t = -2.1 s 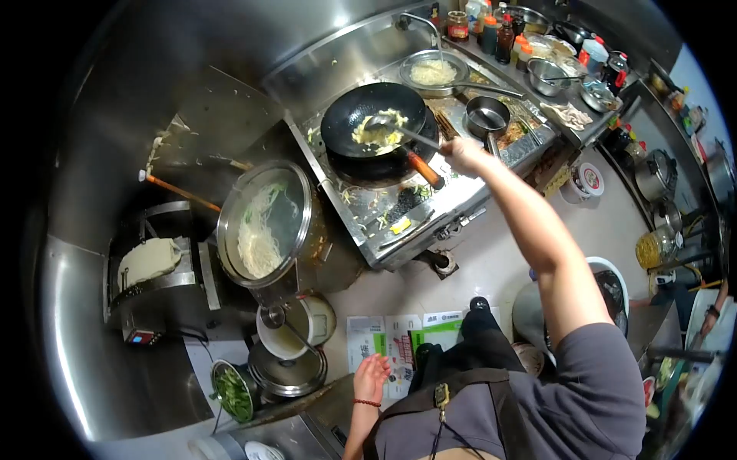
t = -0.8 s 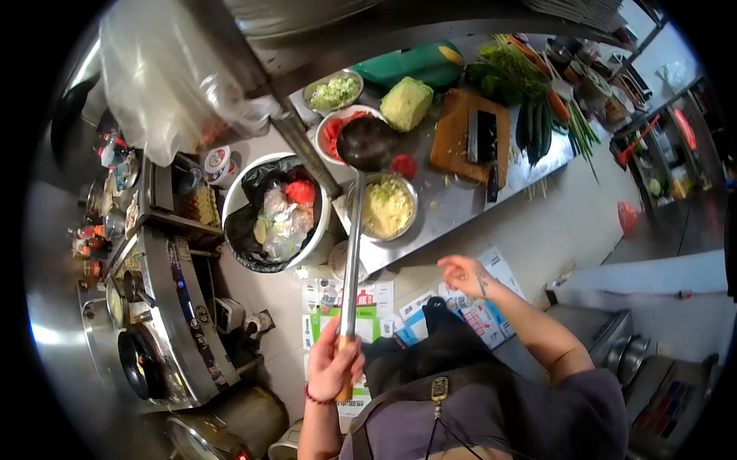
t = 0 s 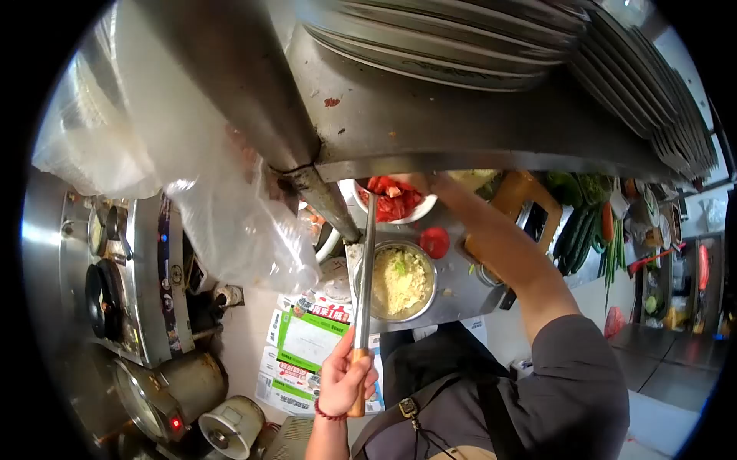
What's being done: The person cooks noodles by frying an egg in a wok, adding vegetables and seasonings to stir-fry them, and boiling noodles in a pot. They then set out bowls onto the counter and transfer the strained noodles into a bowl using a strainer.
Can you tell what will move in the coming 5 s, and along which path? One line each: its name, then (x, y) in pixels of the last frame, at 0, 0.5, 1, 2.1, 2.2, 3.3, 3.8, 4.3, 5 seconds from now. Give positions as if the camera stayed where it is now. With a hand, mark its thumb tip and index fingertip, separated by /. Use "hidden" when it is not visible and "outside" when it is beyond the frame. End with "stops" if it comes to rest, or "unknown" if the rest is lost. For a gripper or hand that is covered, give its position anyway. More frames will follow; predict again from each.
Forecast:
steel ladle with wooden handle: (367, 270) (395, 272) (469, 245) (564, 240) (560, 246) (95, 357) (97, 307) (103, 335) (103, 335)
handful of chopped tomato: (387, 187) (389, 186) hidden (551, 202) (552, 204) (90, 262) (108, 292) stops
handful of sliced green pepper: hidden hidden (610, 189) (610, 189) (594, 187) (71, 324) (92, 323) stops
left hand: (369, 362)/(359, 327) (429, 366)/(410, 339) (503, 330)/(484, 306) (568, 298)/(560, 275) (560, 312)/(554, 287) (105, 381)/(106, 373) (194, 446)/(201, 441) outside outside
right hand: (398, 180)/(401, 151) (431, 157)/(429, 134) (535, 165)/(542, 144) (614, 173)/(613, 164) (605, 186)/(601, 174) (104, 384)/(107, 388) (96, 299)/(96, 298) outside outside

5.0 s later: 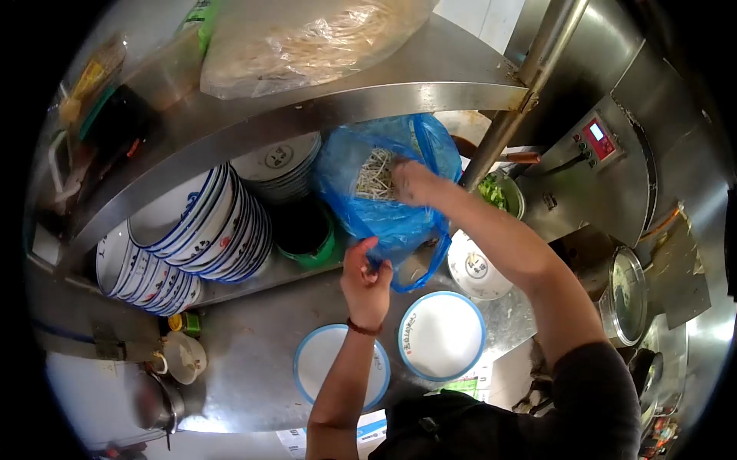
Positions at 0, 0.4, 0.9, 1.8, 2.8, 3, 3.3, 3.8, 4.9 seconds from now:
steel ladle with wooden handle: (645, 393) (645, 393) (645, 393) (645, 393) (646, 410) (645, 431) (660, 420) (643, 435) (668, 436)
handful of bean sprouts: (378, 175) (395, 186) (409, 158) (683, 375) (661, 394) (661, 403) (664, 394) (649, 395) (644, 372)
handful of chopped tomato: (639, 379) (639, 379) (639, 379) (639, 379) (639, 379) (641, 380) (662, 363) (639, 380) hidden
left hand: (389, 262)/(377, 243) (374, 274)/(358, 248) (395, 184)/(415, 181) (676, 366)/(676, 362) (639, 420)/(637, 421) (647, 426)/(646, 427) stops
right hand: (390, 192)/(395, 192) (386, 177)/(387, 165) (397, 112)/(401, 99) (686, 386)/(689, 381) (638, 439)/(641, 434) (642, 456)/(646, 448) (655, 445)/(655, 441) outside/(642, 453) unknown

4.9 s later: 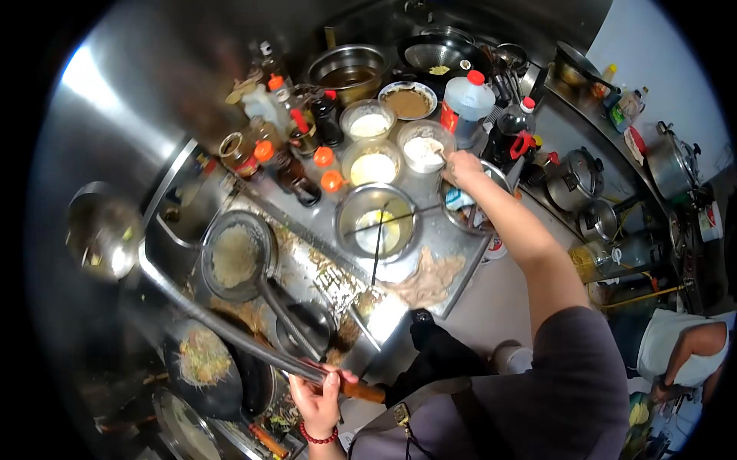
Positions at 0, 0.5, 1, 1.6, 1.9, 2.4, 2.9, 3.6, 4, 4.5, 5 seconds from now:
steel ladle with wooden handle: (196, 313) (358, 226) (359, 224) (333, 226) (332, 229) (359, 217) (373, 213) (234, 366) (271, 399) (251, 397) (251, 397)
black wok with wooden handle: (205, 366) (205, 366) (205, 366) (205, 366) (205, 366) (205, 366) (205, 366) (207, 361) (215, 397) (210, 390) (210, 378)
mesh strainer with steel handle: (238, 258) (238, 258) (238, 258) (238, 258) (238, 258) (238, 258) (238, 258) (238, 258) (238, 258) (238, 258) (219, 266)
small seasoning spoon: (441, 156) (443, 147) (431, 143) (392, 165) (396, 162) (415, 111) (429, 109) hidden hidden hidden hidden
handful of bean sprouts: (204, 356) (204, 356) (204, 356) (204, 356) (204, 356) (204, 356) (204, 356) (204, 356) (226, 395) (214, 382) (211, 366)
left hand: (329, 373)/(315, 367) (368, 290)/(363, 288) (368, 277)/(362, 274) (347, 277)/(343, 274) (343, 282)/(333, 274) (370, 260)/(366, 259) (375, 261)/(375, 257) (268, 440)/(265, 436) outside outside (259, 453)/(258, 448)
right hand: (447, 168)/(448, 160) (459, 142)/(456, 143) (447, 139)/(445, 140) (410, 162)/(404, 162) (415, 153)/(410, 157) (424, 112)/(425, 113) (452, 125)/(450, 118) (278, 409)/(269, 399) (314, 428)/(294, 421) (283, 348)/(285, 329) (271, 337)/(276, 338)

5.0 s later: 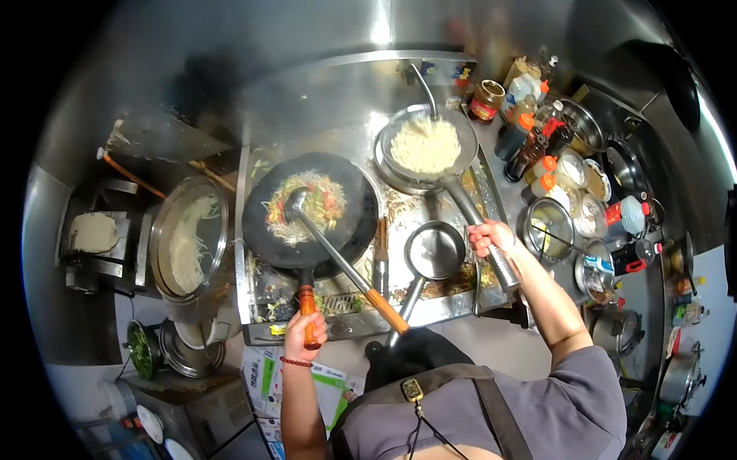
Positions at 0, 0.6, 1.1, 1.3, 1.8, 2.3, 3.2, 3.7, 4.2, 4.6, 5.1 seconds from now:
steel ladle with wooden handle: (340, 259) (340, 259) (340, 259) (340, 259) (340, 259) (340, 259) (340, 259) (340, 259) (340, 259) (346, 238) (396, 191)
mesh strainer with steel handle: (428, 147) (425, 159) (417, 155) (417, 155) (417, 155) (417, 149) (415, 156) (434, 167) (448, 222) (449, 209) (449, 209)
portion of cooked noodles: (425, 146) (423, 159) (413, 158) (415, 160) (411, 161) (418, 152) (419, 154) (435, 165) (449, 221) (449, 212) (449, 212)
left hand: (315, 316)/(316, 310) (314, 315)/(316, 309) (314, 312)/(318, 306) (315, 310)/(319, 304) (317, 311)/(319, 305) (315, 311)/(319, 304) (426, 342)/(419, 332) (341, 365)/(342, 360) (295, 337)/(312, 337) (304, 340)/(313, 333) (304, 338)/(313, 329)
right hand: (472, 231)/(476, 235) (453, 233)/(453, 241) (416, 168)/(408, 155) (416, 153)/(417, 145) (416, 156)/(412, 152) (459, 225)/(462, 222) (442, 221)/(446, 225) (473, 272)/(481, 275) (473, 333)/(483, 324) (373, 317)/(373, 293) (385, 218)/(384, 225)

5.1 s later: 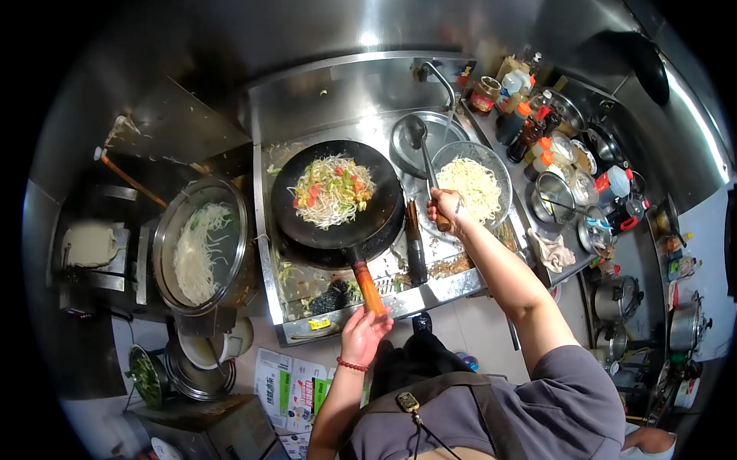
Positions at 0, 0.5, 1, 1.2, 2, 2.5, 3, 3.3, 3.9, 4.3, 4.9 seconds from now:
steel ladle with wooden handle: (428, 170) (411, 194) (409, 237) (406, 202) (408, 194) (407, 258) (405, 236) (385, 245) stops
black wok with wooden handle: (337, 194) (334, 195) (332, 212) (334, 225) (332, 214) (330, 210) (337, 211) (334, 198) stops
handful of bean sprouts: (332, 191) (332, 192) (336, 225) (329, 198) (332, 190) (328, 218) (334, 195) (331, 189) stops
left hand: (370, 313)/(376, 303) (367, 287)/(377, 284) (352, 322)/(350, 322) (355, 345)/(352, 347) (348, 338)/(347, 336) (349, 324)/(345, 322) (354, 326)/(351, 323) (359, 303)/(356, 301) (320, 429)/(316, 426) outside outside
right hand: (432, 188)/(432, 195) (442, 238)/(428, 240) (479, 267)/(467, 248) (482, 249)/(473, 238) (476, 240)/(470, 225) (478, 287)/(470, 270) (464, 279)/(457, 261) (496, 269)/(501, 247) (446, 282)/(445, 289) (405, 304)/(406, 301) outside

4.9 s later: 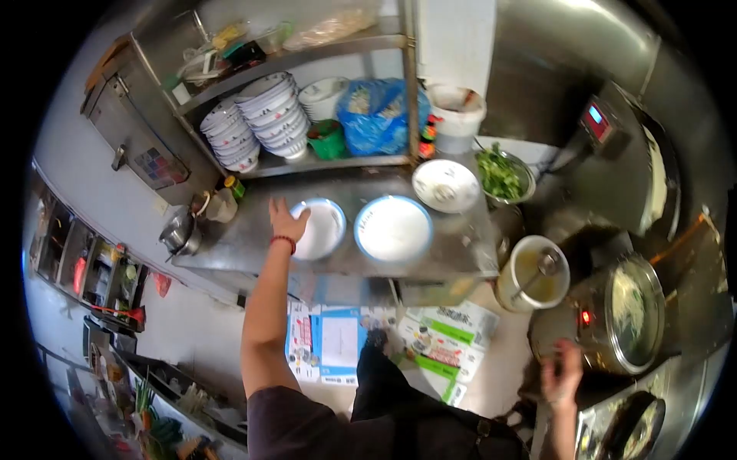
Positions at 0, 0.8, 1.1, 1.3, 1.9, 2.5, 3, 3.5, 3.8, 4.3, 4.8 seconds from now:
white bowl with blue emblem: (264, 91) (269, 90) (272, 88) (279, 87) (410, 228) (478, 288) (470, 310) (518, 392) (563, 456) (588, 459) hidden
left hand: (308, 211)/(282, 198) (253, 90)/(246, 90) (246, 91)/(242, 89) (246, 90)/(243, 87) (307, 181)/(301, 171) (256, 118)/(263, 129) (271, 101)/(260, 93) (499, 371)/(505, 370) (552, 456)/(577, 431) (591, 456)/(595, 440) unknown
right hand: (551, 362)/(562, 346) (395, 275)/(390, 267) (407, 274)/(405, 268) (417, 281)/(416, 268) (449, 279)/(433, 270) (471, 316)/(481, 300) (466, 346)/(473, 329) (504, 442)/(517, 421) outside unknown

